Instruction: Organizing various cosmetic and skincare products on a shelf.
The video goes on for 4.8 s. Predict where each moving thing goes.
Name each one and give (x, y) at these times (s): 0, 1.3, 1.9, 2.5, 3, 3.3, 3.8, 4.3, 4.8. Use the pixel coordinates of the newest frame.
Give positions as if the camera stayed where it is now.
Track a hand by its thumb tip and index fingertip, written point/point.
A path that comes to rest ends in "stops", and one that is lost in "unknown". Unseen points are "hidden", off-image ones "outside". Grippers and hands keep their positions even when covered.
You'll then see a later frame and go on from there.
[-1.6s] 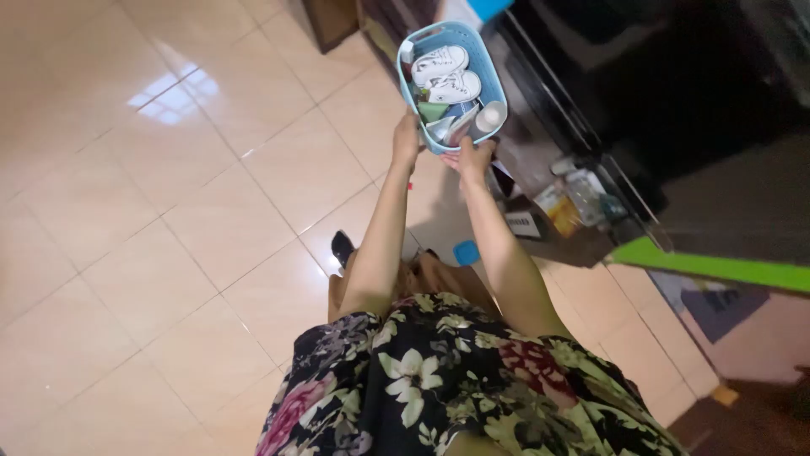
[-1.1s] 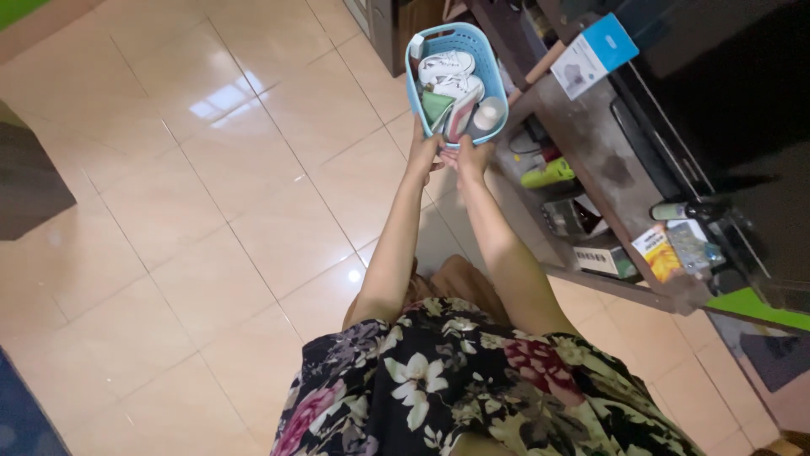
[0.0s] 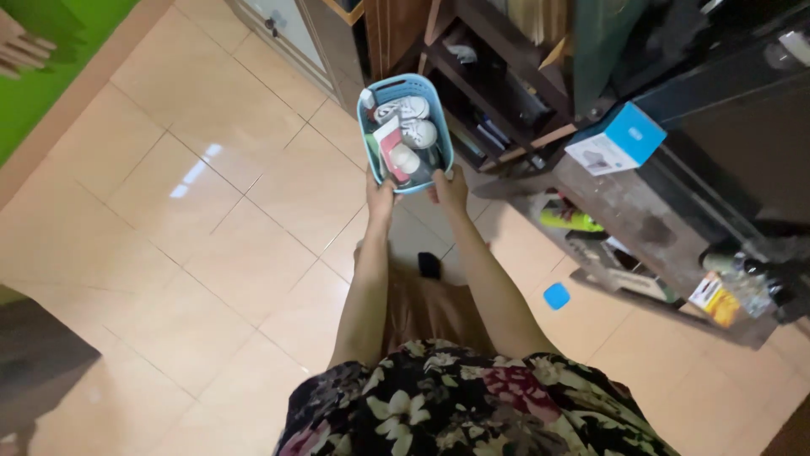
light blue plastic basket: (405, 133) (390, 97) (371, 111) (367, 118) (371, 122) (373, 121) (380, 125) (386, 141) (396, 127)
small white-capped bottle: (406, 160) (407, 134) (363, 130) (373, 141) (386, 145) (393, 148) (401, 146) (408, 145) (414, 125)
pink and white tube: (391, 148) (381, 116) (369, 120) (370, 121) (357, 132) (365, 132) (360, 142) (390, 139) (402, 116)
left hand: (392, 181)/(374, 156) (366, 141)/(361, 119) (357, 142)/(354, 120) (358, 136)/(353, 115) (363, 142)/(356, 121) (364, 141)/(359, 120) (371, 142)/(367, 122) (380, 143)/(379, 128) (396, 113)/(395, 103)
right hand: (436, 171)/(442, 163) (398, 131)/(420, 120) (358, 133)/(364, 113) (365, 141)/(378, 125) (363, 129)/(369, 107) (370, 124)/(367, 110) (360, 145)/(368, 134) (395, 166)/(410, 158) (408, 140)/(419, 139)

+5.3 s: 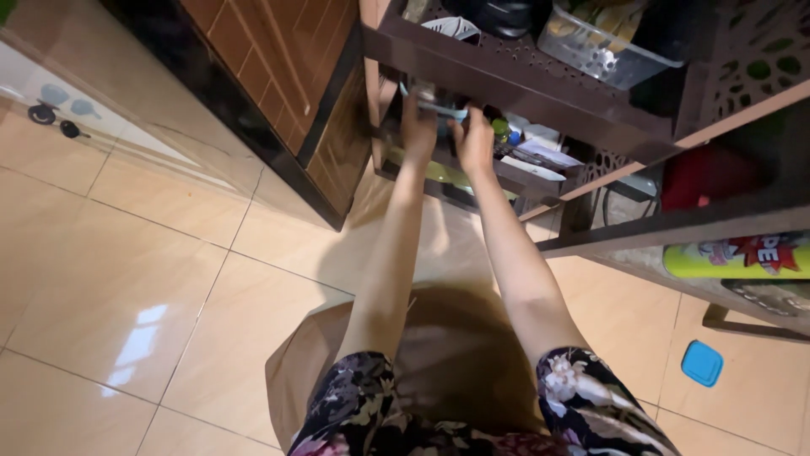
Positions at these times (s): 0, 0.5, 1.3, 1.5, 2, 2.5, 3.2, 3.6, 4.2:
light blue plastic basket: (433, 96) (473, 139) stops
dark tray of cosmetics: (535, 155) (535, 155) (535, 155) (535, 155) (535, 155) (535, 155) (521, 170) (520, 178) (525, 192)
white packaging card: (533, 168) (533, 168) (559, 180) (566, 179) (565, 202) (556, 230) (544, 235) (556, 270) (568, 273)
pink bottle with white cap: hidden hidden hidden hidden hidden (577, 177) (557, 167) (550, 175) (575, 199)
left hand: (431, 103)/(418, 83) (480, 136)/(465, 119) (518, 153)/(516, 157) (520, 152)/(523, 158) (524, 160)/(530, 170) (518, 185)/(515, 173) (491, 179)/(485, 158) (486, 191)/(475, 167) (470, 217)/(469, 196)
right hand: (454, 118)/(470, 104) (502, 147)/(507, 138) (568, 168)/(561, 175) (578, 169)/(580, 179) (590, 177)/(593, 193) (577, 214)/(578, 223) (550, 237)/(560, 244) (579, 224)/(569, 220) (576, 219)/(576, 218)

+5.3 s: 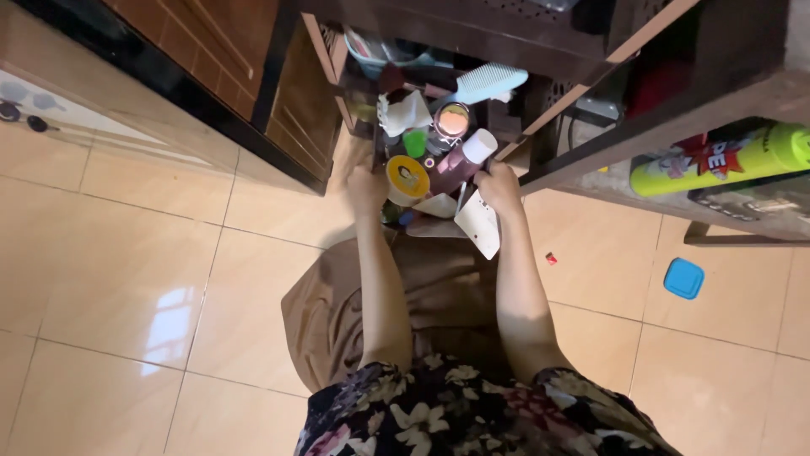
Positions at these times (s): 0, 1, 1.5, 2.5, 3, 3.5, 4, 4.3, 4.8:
dark tray of cosmetics: (433, 155) (379, 229) (425, 215) (794, 126) (761, 122) (789, 103) outside outside outside
white packaging card: (478, 224) (443, 278) (508, 284) (677, 258) (621, 247) (603, 238) (679, 294) outside outside
white folded paper: (405, 113) (344, 206) (381, 173) (794, 35) (792, 63) outside outside outside outside
pink bottle with white cap: (462, 161) (412, 228) (469, 207) (759, 176) (708, 194) (712, 173) (747, 155) (781, 154) outside
white cosmetic tube: (437, 205) (403, 274) (463, 271) (763, 179) (792, 150) outside outside outside outside
left hand: (380, 162)/(377, 155) (339, 241)/(328, 241) (373, 215)/(361, 218) (721, 47)/(693, 23) (731, 78)/(727, 21) (725, 89)/(700, 36) outside/(809, 103) outside outside
right hand: (477, 174)/(477, 165) (431, 226)/(433, 221) (494, 207)/(497, 193) (752, 208)/(734, 203) (690, 220)/(675, 216) (661, 179)/(688, 191) (671, 186)/(646, 195) outside outside

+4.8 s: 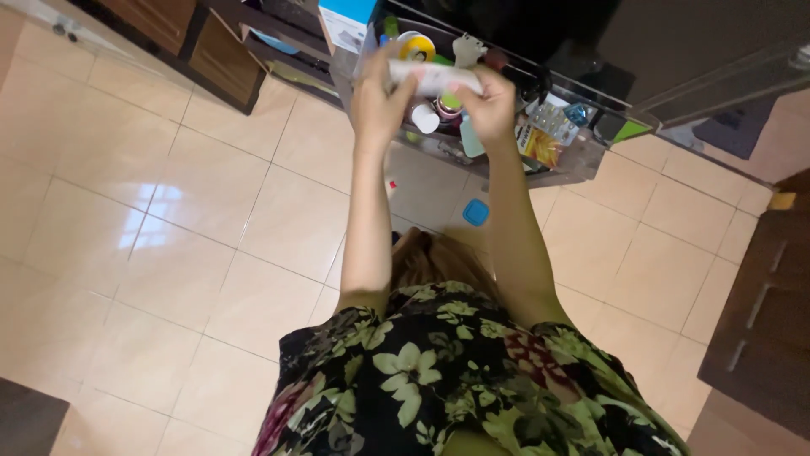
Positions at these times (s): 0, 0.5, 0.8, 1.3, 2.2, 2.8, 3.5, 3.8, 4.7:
white packaging card: (434, 79) (432, 50) (428, 25) (435, 27) (403, 16) (383, 58) (474, 65) (554, 101) (568, 111)
white folded paper: (468, 51) (468, 51) (471, 42) (465, 27) (410, 37) (408, 85) (476, 82) (548, 113) (565, 116)
left hand: (427, 84)/(414, 57) (427, 68)/(430, 59) (414, 56)/(414, 48) (409, 61)/(415, 58) (414, 49)/(409, 36) (411, 75)/(411, 62) (478, 88)/(476, 67) (536, 130)/(505, 111) (528, 141)/(505, 137)
right hand: (447, 93)/(446, 79) (491, 71)/(479, 51) (481, 60)/(474, 36) (462, 54)/(456, 32) (412, 34)/(411, 30) (416, 65)/(420, 55) (487, 87)/(484, 73) (543, 122)/(543, 113) (549, 135)/(548, 141)

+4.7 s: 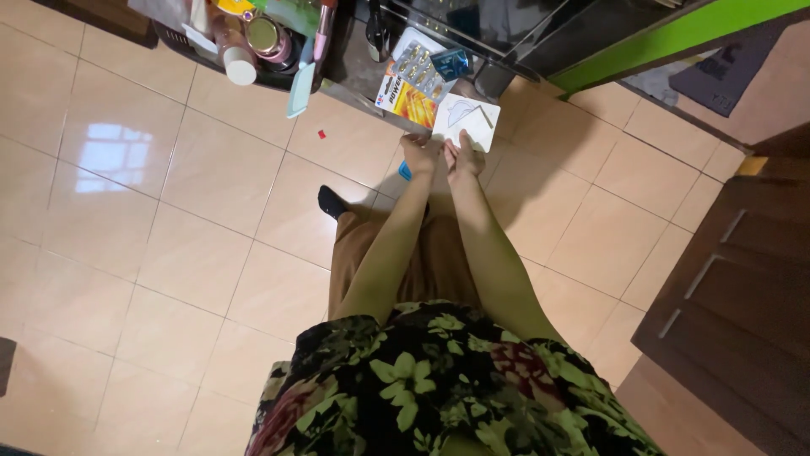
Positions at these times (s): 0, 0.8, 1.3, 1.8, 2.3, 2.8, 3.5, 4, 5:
white packaging card: (466, 123) (412, 237) stops
white folded paper: (468, 123) (473, 200) stops
pink bottle with white cap: (233, 51) (233, 51) (233, 51) (233, 51) (290, 109) (298, 109) (271, 81) (282, 93) (270, 120)
white cosmetic tube: (199, 15) (199, 15) (199, 15) (199, 15) (199, 15) (199, 15) (244, 92) (237, 65) (180, 113)
left hand: (439, 136)/(416, 130) (441, 127)/(411, 133) (413, 123)/(390, 131) (394, 93)/(367, 88) (285, 100)/(269, 87) (332, 136)/(306, 92) (262, 74)/(249, 60) (266, 81)/(254, 68) (197, 105)/(180, 82)
right hand: (463, 129)/(464, 134) (452, 123)/(437, 134) (423, 117)/(406, 123) (410, 76)/(390, 91) (347, 81)/(348, 63) (339, 123)/(338, 72) (259, 91)/(269, 63) (278, 105)/(291, 72) (269, 134)/(275, 107)

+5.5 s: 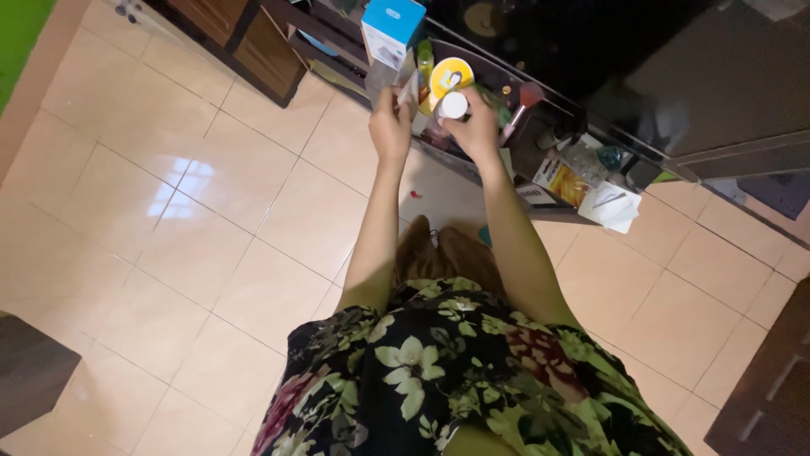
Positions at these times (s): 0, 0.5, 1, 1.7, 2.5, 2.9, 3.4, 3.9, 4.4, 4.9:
pink bottle with white cap: (447, 113) (451, 108) (479, 99) (572, 118) (537, 114) (527, 115) (531, 114) (539, 109) stops
white cosmetic tube: (408, 91) (414, 83) (433, 70) (534, 83) (508, 114) (507, 110) (509, 106) (509, 106) (510, 115) (509, 116)
left hand: (406, 98)/(401, 93) (413, 89)/(407, 84) (430, 83)/(423, 77) (518, 94)/(508, 87) (511, 128)/(504, 127) (508, 124)/(503, 119) (512, 118)/(506, 114) (515, 116)/(499, 111) (519, 123)/(499, 119) (533, 160)/(495, 151)
right hand: (441, 117)/(454, 93) (445, 116)/(456, 90) (472, 108)/(490, 82) (569, 134)/(598, 102) (533, 122)/(549, 97) (521, 119)/(537, 97) (523, 119)/(542, 96) (529, 115)/(558, 101) (570, 90)/(581, 85) (573, 83)/(576, 82)

